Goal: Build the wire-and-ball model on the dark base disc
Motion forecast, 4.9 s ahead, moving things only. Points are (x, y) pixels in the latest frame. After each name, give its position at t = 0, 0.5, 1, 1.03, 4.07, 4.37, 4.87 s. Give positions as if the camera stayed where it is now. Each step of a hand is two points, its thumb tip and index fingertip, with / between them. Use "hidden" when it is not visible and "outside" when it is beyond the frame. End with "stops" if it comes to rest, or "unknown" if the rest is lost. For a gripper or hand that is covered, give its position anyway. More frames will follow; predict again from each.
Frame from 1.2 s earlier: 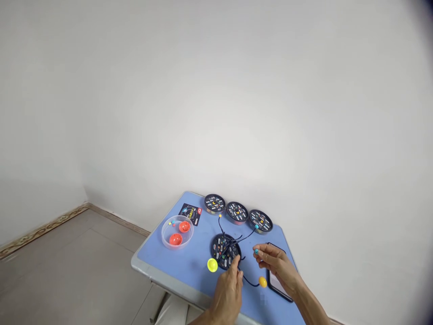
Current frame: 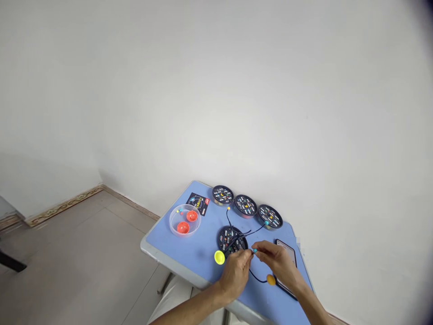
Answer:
light blue ball: (184, 214) (184, 214) (184, 214) (184, 214) (230, 275) (242, 286) (262, 280)
left hand: (250, 254)/(255, 266) (252, 253)/(256, 267) (251, 251)/(253, 265) (251, 251)/(254, 266) (237, 266)/(229, 282) (247, 275)/(235, 294) (238, 268)/(243, 282)
right hand: (255, 250)/(251, 251) (257, 250)/(253, 261) (258, 250)/(256, 260) (258, 249)/(256, 260) (243, 301)/(243, 280) (244, 293)/(239, 280) (267, 280)/(257, 273)

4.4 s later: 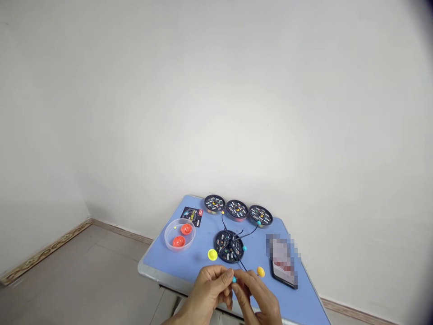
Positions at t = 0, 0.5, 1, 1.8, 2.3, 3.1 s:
light blue ball: (234, 280) (253, 272) (260, 237) (247, 228) (243, 228) hidden
left hand: (234, 266)/(228, 288) (230, 264)/(238, 279) (223, 217)/(225, 219) (245, 229)/(244, 230) (243, 234)/(241, 233) (244, 234)/(243, 234)
right hand: (235, 285)/(230, 274) (254, 269)/(248, 267) (257, 236)/(258, 236) (244, 225)/(244, 228) (239, 225)/(239, 229) (240, 225)/(236, 229)

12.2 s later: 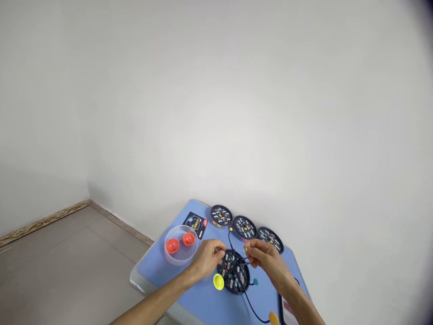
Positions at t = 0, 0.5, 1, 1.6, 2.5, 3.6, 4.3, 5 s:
small yellow ball: (246, 248) (237, 242) (234, 247) hidden hidden hidden hidden hidden
left hand: (224, 253)/(229, 254) (232, 255)/(236, 253) (236, 253)/(237, 259) stops
right hand: (246, 247)/(246, 251) (236, 241)/(236, 243) (234, 247)/(233, 250) (236, 248)/(232, 254) (242, 248)/(236, 259) (180, 236)/(180, 239) (182, 227)/(185, 226) (250, 240)/(251, 239)

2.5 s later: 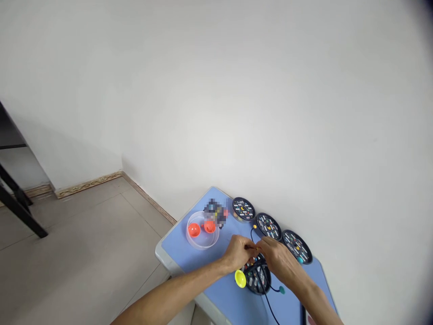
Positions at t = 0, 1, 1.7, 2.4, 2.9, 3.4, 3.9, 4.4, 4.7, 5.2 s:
small red ball: hidden hidden hidden (283, 245) (295, 255) (318, 279) (329, 302) (308, 289) (306, 288) (314, 301)
right hand: (269, 249)/(260, 258) (203, 221)/(202, 224) (206, 214)/(208, 213) (286, 247)/(285, 245) (298, 252)/(291, 254) (320, 277)/(312, 277) (332, 300)/(321, 292) (312, 290)/(302, 283) (308, 287)/(298, 281) (320, 300)/(305, 294)

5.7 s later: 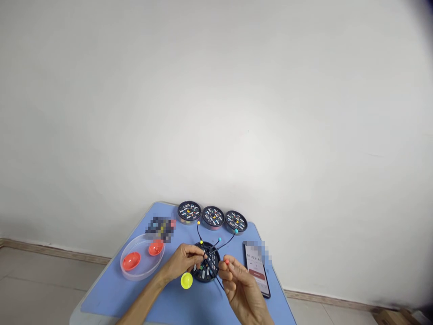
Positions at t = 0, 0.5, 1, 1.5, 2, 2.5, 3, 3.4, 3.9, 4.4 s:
small red ball: (227, 262) (215, 247) (208, 251) (205, 254) (203, 259) (206, 257) stops
left hand: (206, 257)/(207, 259) (207, 258)/(209, 260) (207, 261)/(209, 263) (208, 261)/(209, 263) (208, 261)/(209, 263) (208, 261)/(208, 265) (208, 257)/(202, 267) (208, 257)/(200, 266) (207, 258)/(205, 264) (208, 257)/(207, 262)
right hand: (229, 264)/(226, 259) (215, 244)/(216, 244) (206, 252)/(209, 256) (205, 256)/(205, 258) (205, 254)/(200, 263) (212, 255)/(204, 266) (207, 256)/(204, 258) (205, 255)/(205, 258) stops

